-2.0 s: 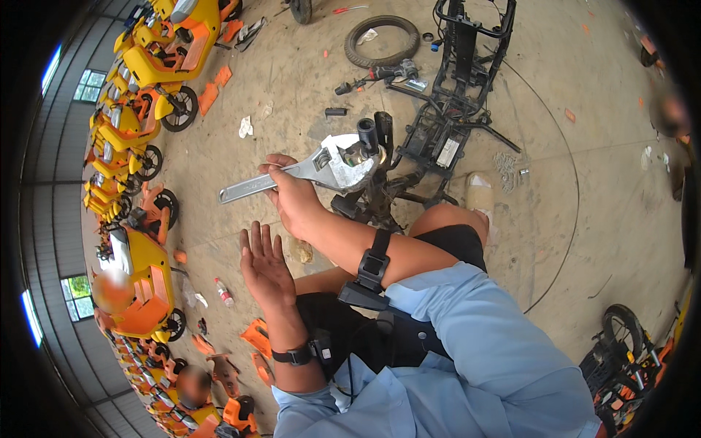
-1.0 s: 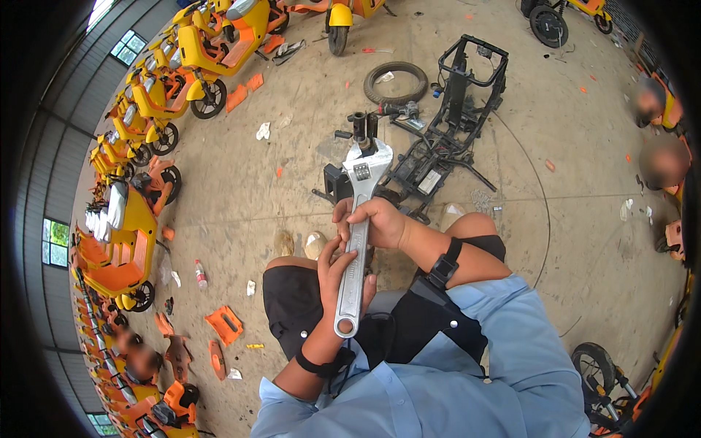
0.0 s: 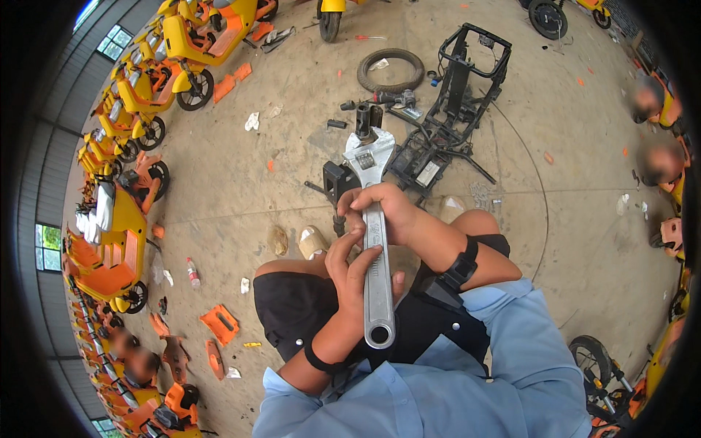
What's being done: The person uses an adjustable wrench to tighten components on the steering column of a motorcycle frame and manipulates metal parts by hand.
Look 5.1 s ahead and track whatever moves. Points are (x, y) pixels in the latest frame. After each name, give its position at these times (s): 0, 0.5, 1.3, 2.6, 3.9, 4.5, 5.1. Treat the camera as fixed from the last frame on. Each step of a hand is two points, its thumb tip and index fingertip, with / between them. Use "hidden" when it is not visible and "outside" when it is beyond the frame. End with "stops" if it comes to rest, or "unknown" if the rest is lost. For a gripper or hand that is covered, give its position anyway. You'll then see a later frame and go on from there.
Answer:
silver adjustable wrench: (375, 217) (308, 192) (288, 211) (375, 215) (268, 175) (339, 224) (368, 222)
left hand: (399, 270)/(373, 248) (250, 238)/(250, 218) (238, 259)/(231, 237) (392, 265)/(368, 243) (211, 192)/(223, 179) (341, 290)/(319, 269) (386, 272)/(365, 255)
right hand: (358, 202)/(341, 210) (295, 186)/(283, 189) (265, 222)/(258, 217) (364, 206)/(350, 210) (245, 177)/(241, 169) (330, 233)/(319, 233) (360, 217)/(349, 222)

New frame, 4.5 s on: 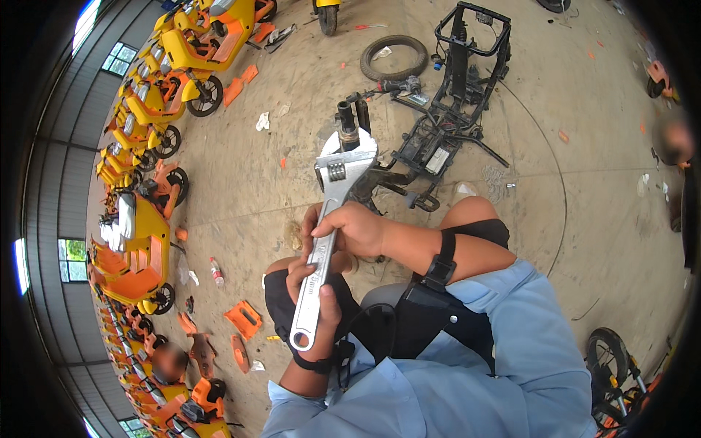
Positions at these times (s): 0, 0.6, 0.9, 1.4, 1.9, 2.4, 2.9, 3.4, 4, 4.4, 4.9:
silver adjustable wrench: (328, 222) (356, 220) (358, 218) (318, 211) (291, 163) (286, 209) (340, 232) (371, 212) (366, 214) (315, 212) (309, 209)
left hand: (330, 287)/(311, 267) (376, 268)/(354, 252) (381, 265)/(357, 246) (298, 262)/(282, 235) (227, 215)/(240, 195) (244, 259)/(250, 235) (355, 292)/(331, 255) (413, 281)/(369, 235) (409, 287)/(373, 247) (303, 280)/(285, 244) (284, 269)/(281, 240)
right hand: (320, 232)/(309, 232) (348, 214)/(337, 220) (350, 209)/(336, 215) (312, 207)/(297, 208) (271, 164)/(268, 159) (270, 219)/(264, 216) (337, 221)/(326, 226) (360, 205)/(344, 213) (348, 194)/(328, 205) (309, 200)/(296, 199) (304, 196)/(292, 195)

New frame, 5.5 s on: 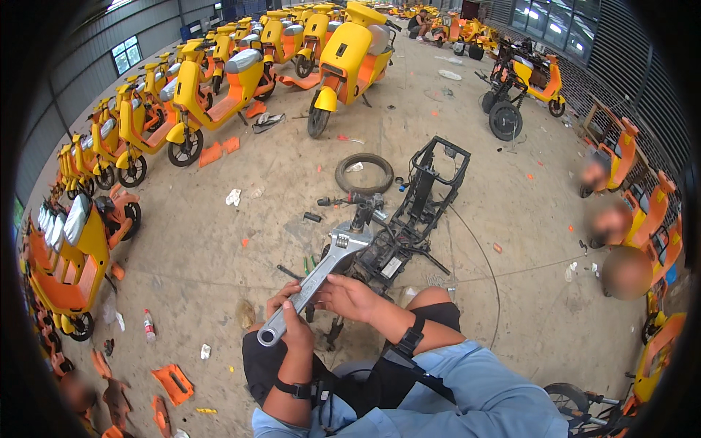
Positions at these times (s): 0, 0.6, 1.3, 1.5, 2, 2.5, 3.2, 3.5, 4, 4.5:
silver adjustable wrench: (317, 277) (315, 279) (316, 277) (317, 277) (323, 271) (342, 245) (317, 276) (323, 274) (346, 241) (326, 276)
left hand: (289, 302)/(289, 303) (294, 300)/(292, 303) (295, 298)/(292, 303) (291, 298)/(290, 303) (296, 289)/(296, 290) (291, 291)/(292, 286) (288, 301)/(287, 306) (295, 297)/(294, 303) (286, 298)/(285, 296) (297, 300)/(297, 303)

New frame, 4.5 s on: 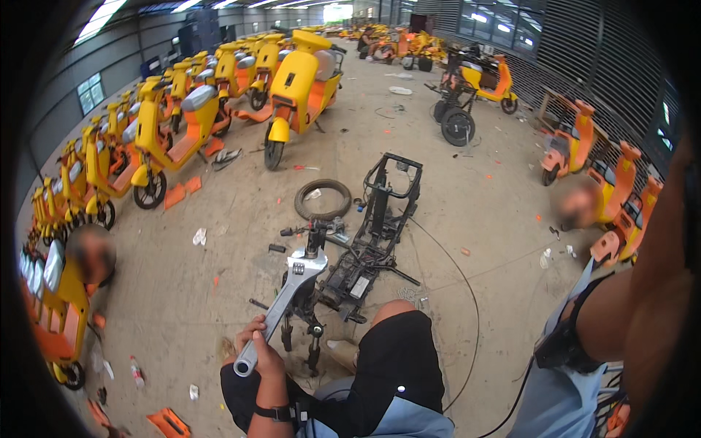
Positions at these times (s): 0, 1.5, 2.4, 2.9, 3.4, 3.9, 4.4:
left hand: (258, 332)/(258, 335) (235, 342)/(239, 344) stops
right hand: (595, 116)/(611, 26) (291, 309)/(303, 280) (312, 315)/(318, 317) (308, 323)/(312, 321) (304, 315)/(318, 297) (302, 311)/(306, 295) (302, 306)/(305, 293)

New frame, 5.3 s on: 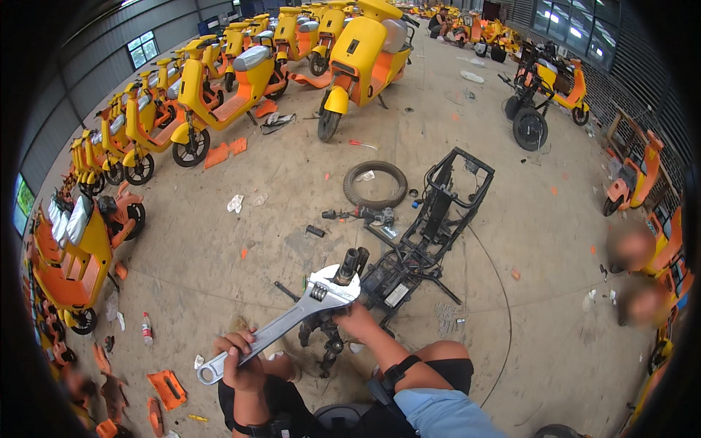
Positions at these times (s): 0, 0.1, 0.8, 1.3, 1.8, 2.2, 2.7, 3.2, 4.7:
silver adjustable wrench: (282, 324) (280, 321) (268, 292) (273, 299) (273, 300) (273, 301) (275, 307) (276, 308) (272, 302)
left hand: (234, 351)/(235, 354) (231, 345)/(232, 348) (207, 292)/(209, 299) (211, 301)/(215, 309) (207, 296)/(212, 306) (208, 302)/(212, 310) (212, 313)/(219, 323) (210, 315)/(223, 329) (207, 308)/(218, 322)
right hand: (333, 316)/(337, 297) (335, 315)/(340, 295) (333, 316)/(340, 290) (331, 350)/(351, 337) (321, 351)/(337, 342) (323, 352)/(337, 339) (325, 352)/(343, 337) (360, 328)/(377, 306) (293, 347)/(290, 338)

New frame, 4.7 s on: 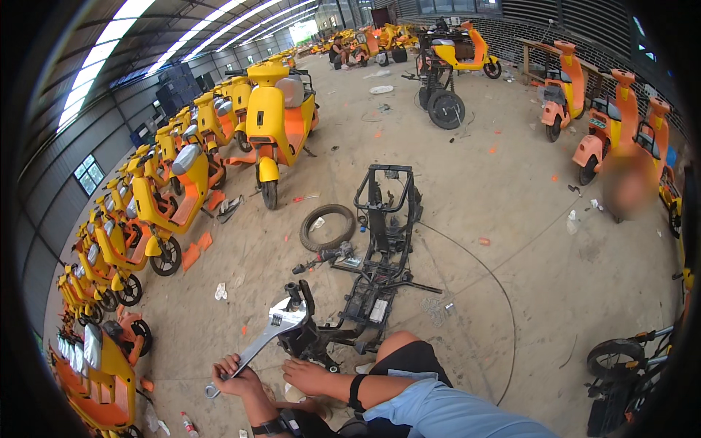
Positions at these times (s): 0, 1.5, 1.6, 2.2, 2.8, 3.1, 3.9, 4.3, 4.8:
silver adjustable wrench: (257, 346) (256, 343) (257, 344) (251, 343) (252, 341) (248, 341) (250, 340) (252, 346) (216, 361)
left hand: (212, 365)/(224, 373) (201, 362)/(214, 368) (201, 363)/(214, 369) (201, 357)/(213, 365) (201, 355)/(213, 363) (200, 353)/(211, 361) (203, 353)/(215, 364) (200, 361)/(212, 371) (171, 390)/(185, 396)
right hand: (295, 381)/(290, 375) (315, 347)/(327, 331) (316, 344)/(328, 332) (318, 334)/(326, 335) (315, 335)/(324, 336) (315, 334)/(324, 337) (314, 334)/(322, 334) (321, 337)/(329, 337) (321, 335)/(330, 337)

